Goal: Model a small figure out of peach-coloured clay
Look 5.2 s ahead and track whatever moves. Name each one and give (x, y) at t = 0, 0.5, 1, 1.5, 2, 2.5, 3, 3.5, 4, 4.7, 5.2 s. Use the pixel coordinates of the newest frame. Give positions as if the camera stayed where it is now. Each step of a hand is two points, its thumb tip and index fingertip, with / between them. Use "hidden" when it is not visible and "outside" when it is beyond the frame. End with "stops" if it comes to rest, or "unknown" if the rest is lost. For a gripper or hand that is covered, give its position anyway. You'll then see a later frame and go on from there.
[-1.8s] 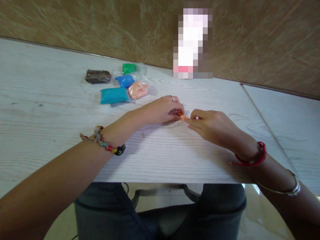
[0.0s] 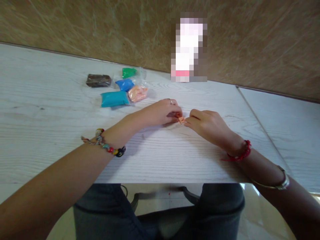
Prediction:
right hand: (186, 121)/(189, 124) (186, 121)/(189, 123) (183, 120)/(188, 124) (185, 122)/(187, 123) (185, 125)/(183, 124) (186, 122)/(188, 122) (182, 120)/(184, 121) (183, 120)/(187, 122) (184, 121)/(182, 120) stops

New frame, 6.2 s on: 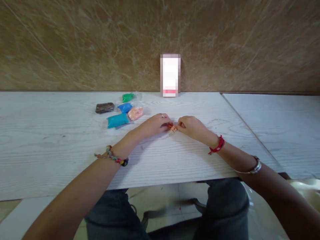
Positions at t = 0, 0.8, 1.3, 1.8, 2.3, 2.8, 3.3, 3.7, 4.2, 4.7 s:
left hand: (170, 127)/(173, 127) (170, 126)/(173, 126) (170, 126)/(173, 125) (171, 129)/(169, 128) (170, 124)/(172, 122) (167, 123)/(167, 122) (166, 130)/(175, 131) (165, 132)/(175, 133) (165, 131)/(174, 133) (162, 129)/(171, 130)
right hand: (178, 126)/(180, 130) (178, 128)/(179, 130) (178, 128)/(183, 132) (180, 129)/(180, 131) (179, 127)/(172, 127) (179, 127)/(175, 126) (176, 127)/(174, 127) (176, 126)/(174, 128) (176, 126)/(174, 128) (175, 129)/(175, 133)

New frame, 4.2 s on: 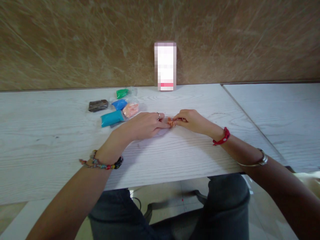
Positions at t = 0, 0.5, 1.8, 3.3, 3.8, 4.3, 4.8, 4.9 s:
peach clay figure: (171, 123) (170, 122) (171, 123) (175, 117) (176, 117) (174, 123) stops
left hand: (162, 127)/(172, 129) (158, 125)/(169, 126) (168, 127)/(170, 126) (158, 116)/(162, 114) (156, 116)/(159, 115) (141, 106)/(144, 104) (151, 117)/(150, 118) (150, 115)/(150, 118)
right hand: (173, 122)/(172, 123) (173, 125)/(173, 129) (176, 125)/(174, 127) (178, 116)/(174, 110) (178, 117)/(175, 115) (178, 116)/(175, 117) (161, 112)/(157, 109) (158, 112)/(155, 112)

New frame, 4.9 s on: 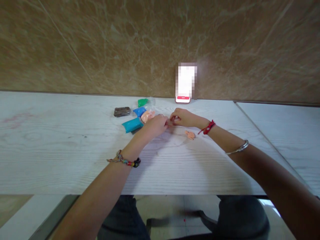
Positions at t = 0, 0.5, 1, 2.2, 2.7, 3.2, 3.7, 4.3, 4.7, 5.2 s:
small bit of peach clay: hidden hidden hidden hidden hidden hidden hidden (189, 112) (203, 122) (202, 126)
left hand: (167, 125)/(166, 126) (173, 118)/(172, 120) (182, 122)/(182, 122) (171, 117)/(176, 117) (150, 116)/(145, 116) (149, 116)/(146, 115) unknown
right hand: (175, 122)/(171, 121) (177, 120)/(175, 119) (184, 118)/(182, 119) (197, 128)/(196, 130) (178, 116)/(176, 117) (154, 112)/(153, 112) (154, 112)/(155, 116) (187, 111)/(190, 113) (201, 121)/(203, 123) (199, 123)/(201, 128)

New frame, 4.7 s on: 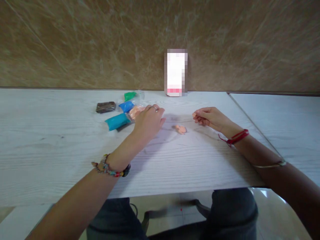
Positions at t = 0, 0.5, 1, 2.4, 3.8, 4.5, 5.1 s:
left hand: (162, 118)/(161, 113) (166, 122)/(165, 118) (167, 123)/(166, 120) (166, 123)/(166, 121) stops
right hand: (192, 114)/(194, 117) (190, 117)/(192, 123) (190, 119)/(191, 123) (197, 136)/(188, 127) (214, 132)/(197, 129) (211, 131)/(196, 124) (191, 125)/(187, 127)

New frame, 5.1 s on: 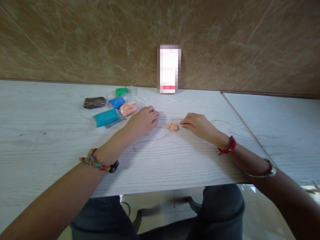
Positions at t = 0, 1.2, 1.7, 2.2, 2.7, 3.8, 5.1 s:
left hand: (157, 119)/(158, 117) (157, 119)/(158, 117) (157, 119)/(158, 117) (157, 119)/(159, 116) (157, 118)/(158, 116) (169, 126)/(171, 120) (168, 130)/(172, 128)
right hand: (183, 123)/(180, 125) (185, 128)/(181, 127) (187, 122)/(181, 119) (187, 120)/(182, 121) (184, 123)/(182, 121) (177, 130)/(175, 132) (176, 137)/(173, 136)

